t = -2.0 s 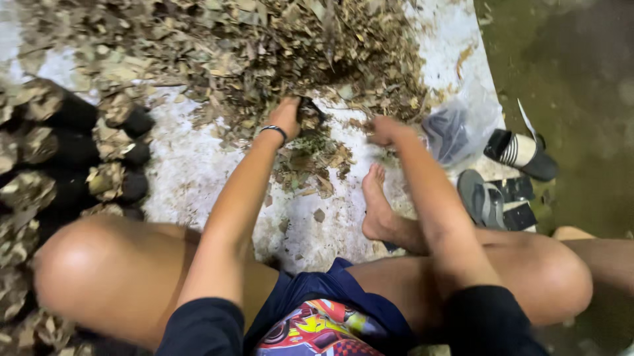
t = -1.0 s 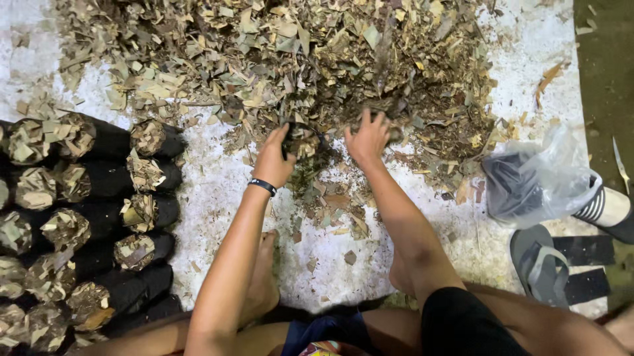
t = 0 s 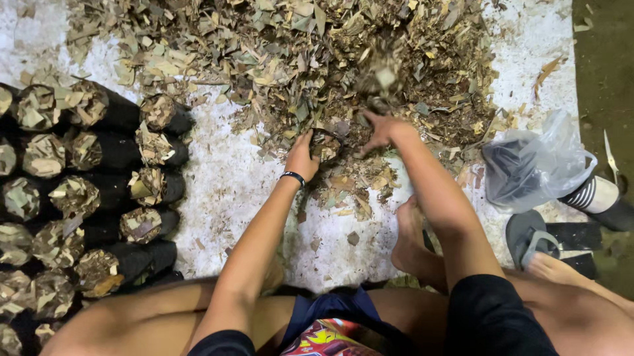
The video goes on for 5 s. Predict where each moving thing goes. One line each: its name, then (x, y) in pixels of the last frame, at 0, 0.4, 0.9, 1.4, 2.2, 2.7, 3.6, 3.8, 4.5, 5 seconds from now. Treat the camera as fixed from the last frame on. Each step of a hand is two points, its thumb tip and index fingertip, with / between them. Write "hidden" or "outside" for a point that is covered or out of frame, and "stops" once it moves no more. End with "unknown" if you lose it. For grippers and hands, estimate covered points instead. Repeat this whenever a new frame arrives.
small black plastic planting bag: (324, 147) (326, 155) (329, 153) (324, 161) (327, 155) (330, 150) (325, 158) (321, 156) (319, 157) (326, 153)
left hand: (316, 156)/(311, 130) (312, 157)/(313, 134) (317, 159)/(316, 133) (316, 166)/(313, 139) (318, 165)/(320, 135) (321, 165)/(318, 133) (314, 165)/(319, 137) (313, 162)/(321, 136) (310, 148)/(308, 143) (315, 160)/(308, 157)
right hand: (361, 153)/(361, 110) (354, 162)/(345, 155) (362, 131)/(363, 125) (334, 174)/(317, 146) (327, 165)/(316, 143) (350, 159)/(347, 158) (335, 160)/(334, 159) (326, 157)/(326, 156) (330, 165)/(316, 156) (338, 161)/(319, 160)

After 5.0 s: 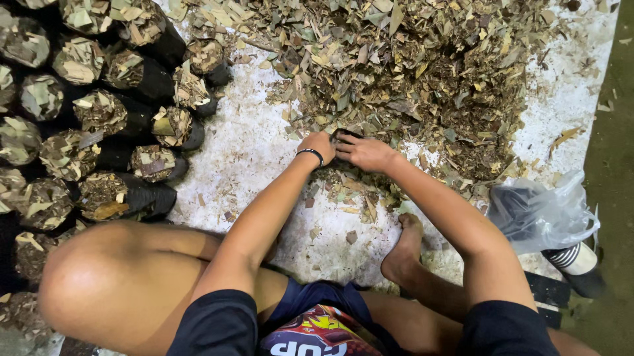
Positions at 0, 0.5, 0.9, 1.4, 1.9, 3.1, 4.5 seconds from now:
small black plastic planting bag: (344, 144) (344, 150) (347, 154) (345, 153) (346, 158) (342, 154) (348, 150)
left hand: (331, 149)/(324, 144) (336, 144)/(328, 142) (337, 150)/(331, 147) (333, 148)/(329, 149) (337, 150)/(330, 144) (330, 148)/(327, 143) (335, 154)/(344, 131)
right hand: (354, 156)/(335, 149) (343, 158)/(342, 157) (357, 151)/(343, 142) (348, 164)/(346, 161) (356, 157)/(347, 153) (355, 156)/(344, 150) (392, 137)/(383, 118)

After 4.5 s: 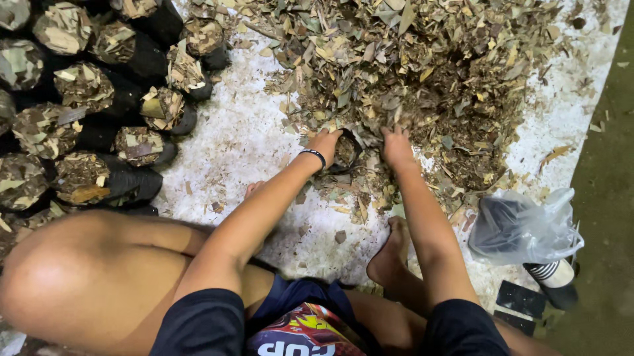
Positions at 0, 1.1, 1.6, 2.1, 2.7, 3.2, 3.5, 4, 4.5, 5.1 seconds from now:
small black plastic planting bag: (343, 151) (349, 156) (352, 155) (350, 157) (351, 154) (344, 162) stops
left hand: (329, 154)/(341, 131) (339, 154)/(336, 145) (340, 153)/(346, 135) (341, 155)/(351, 130) (343, 149)/(352, 134) (323, 139)/(330, 129) (335, 162)/(325, 159) (332, 158)/(330, 156) (333, 153)/(324, 154) (324, 165)/(321, 163)
right hand: (385, 144)/(380, 125) (358, 167)/(355, 126) (353, 149)/(355, 144) (359, 166)/(352, 147) (348, 170)/(351, 163) (362, 167)/(350, 153) (350, 170)/(335, 152) (362, 175)/(339, 165) (340, 166)/(339, 166) (347, 173)/(337, 163)

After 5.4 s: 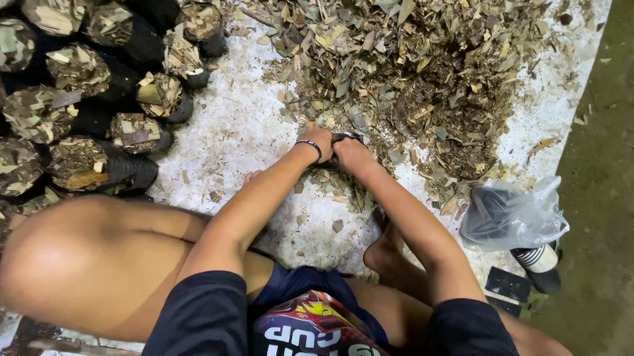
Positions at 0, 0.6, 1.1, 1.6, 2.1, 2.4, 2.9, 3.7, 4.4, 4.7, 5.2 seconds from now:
small black plastic planting bag: (340, 147) (344, 149) (345, 147) (341, 146) (345, 156) (345, 157) (346, 157) (348, 156) stops
left hand: (328, 150)/(325, 146) (333, 150)/(322, 146) (334, 147)/(322, 144) (332, 149)/(322, 146) (340, 148)/(331, 140) (336, 144)/(333, 140) (336, 144)/(334, 138) (346, 145)/(346, 130) (352, 144)/(357, 134) (343, 151)/(351, 134) (336, 149)/(350, 130)
right hand: (335, 156)/(340, 155) (354, 154)/(344, 137) (359, 151)/(334, 146) (344, 161)/(346, 161) (378, 140)/(366, 133) (391, 128)/(423, 94) (392, 139)/(397, 119) (384, 158)/(377, 116) (396, 138)/(397, 129) (369, 138)/(375, 119) (364, 171)/(362, 131)

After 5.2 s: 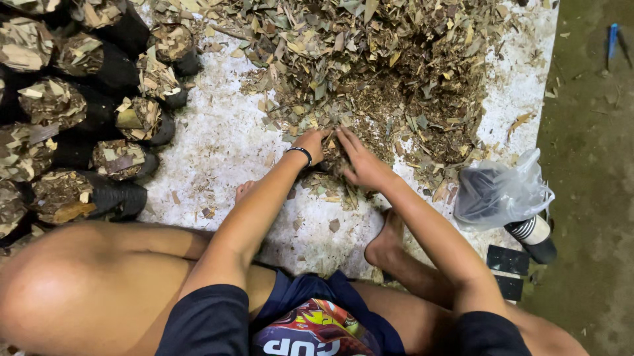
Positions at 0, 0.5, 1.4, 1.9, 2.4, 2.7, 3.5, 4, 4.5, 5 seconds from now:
left hand: (318, 152)/(330, 131) (318, 155)/(332, 135) (320, 149)/(340, 131) (319, 150)/(336, 132) (321, 158)/(333, 133) (321, 151)/(332, 128) (320, 150)/(313, 147) (319, 151)/(310, 144) (316, 147)/(310, 145) (319, 155)/(308, 151)
right hand: (347, 169)/(339, 131) (338, 158)/(333, 152) (344, 156)/(330, 141) (344, 161)/(332, 143) (341, 164)/(327, 154) (338, 158)/(331, 154) (349, 159)/(324, 154) (334, 162)/(323, 154) (347, 161)/(324, 146) (335, 165)/(320, 162)

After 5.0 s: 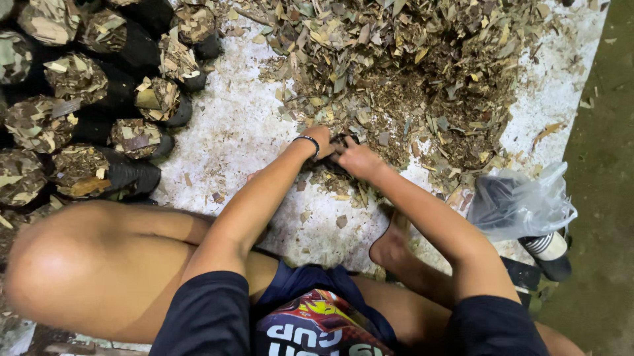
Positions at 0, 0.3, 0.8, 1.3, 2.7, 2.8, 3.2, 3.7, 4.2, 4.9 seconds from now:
small black plastic planting bag: (340, 150) (340, 146) (340, 145) (333, 148) (330, 159) (331, 165) (345, 158) (340, 165) (341, 156) (342, 150)
left hand: (335, 150)/(323, 145) (336, 144)/(324, 141) (332, 148)/(324, 143) (329, 142)/(323, 140) (328, 142)/(324, 138) (333, 140)/(327, 134) (335, 146)/(329, 138) (334, 149)/(329, 144) (333, 143)/(327, 137) (333, 140)/(339, 124)
right hand: (350, 162)/(335, 157) (338, 154)/(335, 146) (343, 157)/(335, 143) (337, 157)/(339, 155) (326, 167)/(335, 162) (333, 162)/(342, 157) (364, 140)/(366, 133) (379, 127)/(410, 91) (398, 137)/(396, 119) (391, 135)/(387, 119)

